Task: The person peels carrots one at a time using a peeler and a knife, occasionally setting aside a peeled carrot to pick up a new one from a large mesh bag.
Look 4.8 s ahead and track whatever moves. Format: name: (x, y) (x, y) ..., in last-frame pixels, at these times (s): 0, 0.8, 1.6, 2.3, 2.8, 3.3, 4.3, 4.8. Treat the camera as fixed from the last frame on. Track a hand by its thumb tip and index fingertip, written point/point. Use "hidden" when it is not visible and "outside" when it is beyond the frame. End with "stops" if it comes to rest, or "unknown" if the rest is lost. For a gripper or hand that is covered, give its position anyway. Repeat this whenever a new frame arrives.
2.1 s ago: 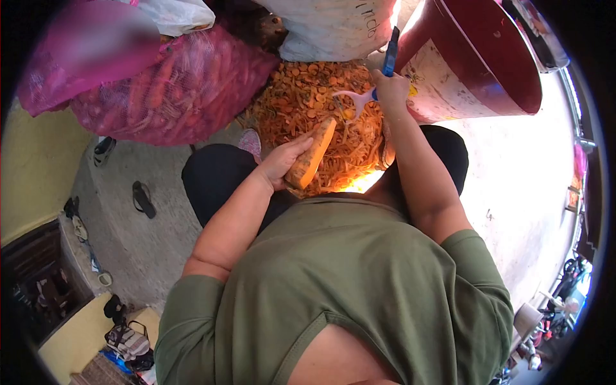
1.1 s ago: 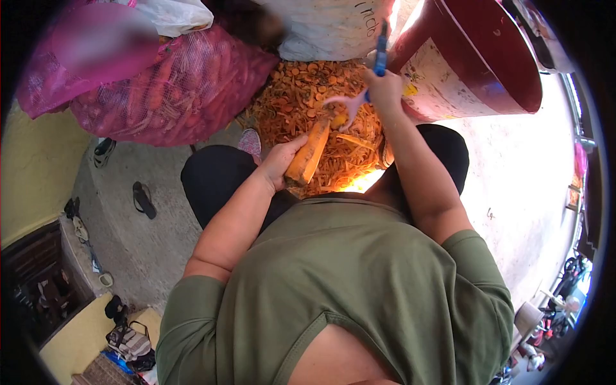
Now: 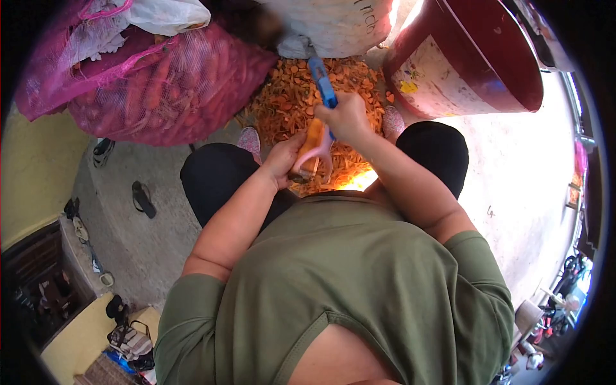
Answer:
large orange carrot: (309, 147) (306, 155) (311, 158) (306, 153) (307, 157) (318, 141) (330, 123) (336, 81)
pink Y-shaped peeler: (321, 154) (344, 113) (357, 98) (335, 123) (331, 128) (335, 120) (385, 100) (377, 95)
blue utility knife: (321, 78) (366, 57) (389, 50) (353, 60) (347, 61) (351, 64) (366, 53) (376, 38)
left hand: (305, 131)/(319, 136) (304, 137)/(320, 144) (315, 148)/(321, 135) (302, 133)/(314, 136) (304, 133)/(319, 136) (299, 132)/(299, 123) (318, 119)/(321, 112) (331, 87)/(339, 88)
right hand: (316, 108)/(329, 116) (353, 76)/(358, 85) (371, 69)/(375, 78) (339, 81)/(346, 92) (334, 86)/(344, 96) (338, 84)/(349, 94) (373, 72)/(387, 79) (372, 59)/(386, 70)

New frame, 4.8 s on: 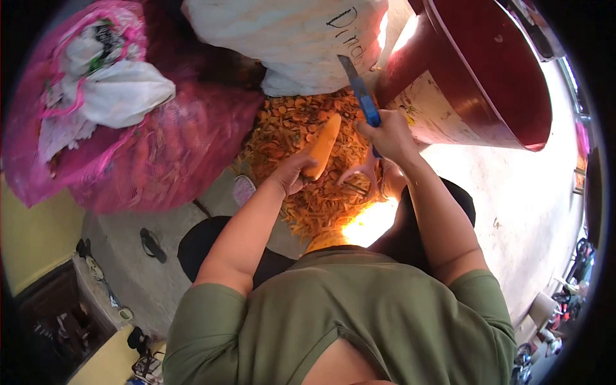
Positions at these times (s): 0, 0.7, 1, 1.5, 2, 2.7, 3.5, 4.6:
large orange carrot: (322, 146) (305, 248) (306, 249) (310, 247) (297, 230) (288, 211) (292, 222) (283, 213)
pink Y-shaped peeler: (367, 169) (350, 180) (347, 189) (351, 174) (339, 192) hidden hidden (328, 209)
blue utility knife: (363, 94) (387, 107) (377, 115) (386, 112) (351, 128) (325, 200) (336, 159) (353, 157)
left hand: (316, 158)/(326, 150) (296, 243)/(312, 239) (299, 242)/(314, 233) (303, 239)/(318, 237) (297, 225)/(299, 213) (303, 213)/(290, 195) (300, 214)/(300, 210) (276, 199)/(284, 195)
right hand: (359, 124)/(376, 135) (363, 134)/(365, 140) (358, 148)/(365, 153) (364, 136)/(369, 143) (344, 147)/(358, 156) (341, 213)/(346, 204) (341, 184)/(352, 183) (343, 157)/(339, 170)

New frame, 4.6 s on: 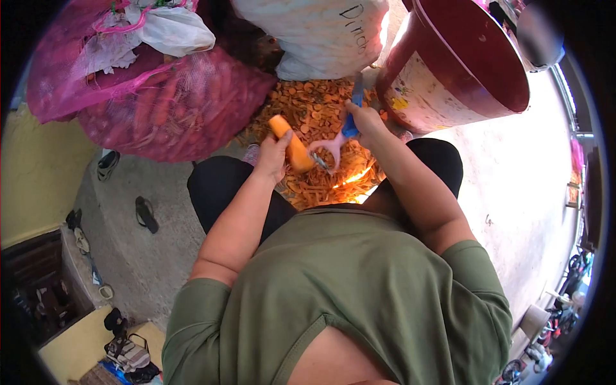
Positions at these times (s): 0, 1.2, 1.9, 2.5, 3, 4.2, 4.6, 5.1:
pink Y-shaped peeler: (332, 145) (382, 145) (387, 138) (396, 148) (386, 149) (388, 143) (383, 138) (393, 140)
blue utility knife: (355, 101) (313, 138) (317, 135) (341, 126) (315, 132) (312, 134) (323, 127) (330, 128)
left hand: (288, 129)/(294, 131) (298, 148)/(289, 139) (301, 155)/(301, 145) (313, 154)/(310, 138) (307, 140)/(295, 126) (306, 143)/(303, 133) stops
right hand: (347, 100)/(343, 111) (326, 152)/(333, 144) (340, 144)/(342, 142) (348, 136)/(351, 132) (331, 147)/(338, 144) (335, 145)/(338, 142) (333, 138)/(340, 134) (345, 139)/(351, 136)

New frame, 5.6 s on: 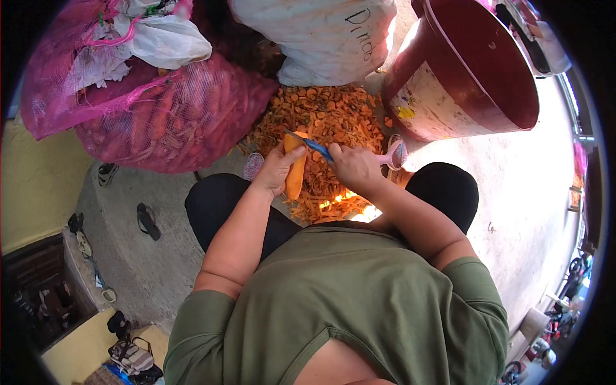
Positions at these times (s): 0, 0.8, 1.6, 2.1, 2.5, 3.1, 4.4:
large orange carrot: (295, 166) (315, 164) (313, 163) (313, 165) (306, 169) (297, 170) (297, 172)
pink Y-shaped peeler: (389, 158) (338, 162) (336, 145) (342, 128) (349, 119) (325, 153) (344, 137)
blue utility knife: (314, 146) (376, 93) (354, 105) (365, 92) (372, 91) (335, 107) (367, 99)
left hand: (302, 147)/(304, 146) (331, 183)/(311, 148) (324, 184)/(319, 157) (315, 183)/(308, 153) (317, 168)/(316, 154) (291, 143)/(306, 157) (290, 145)/(307, 159)
right hand: (333, 161)/(340, 156) (359, 92)/(359, 93) (344, 123)/(359, 128) (352, 104)/(369, 115) (359, 104)/(368, 110) (333, 139)/(343, 134) (355, 103)/(361, 122)

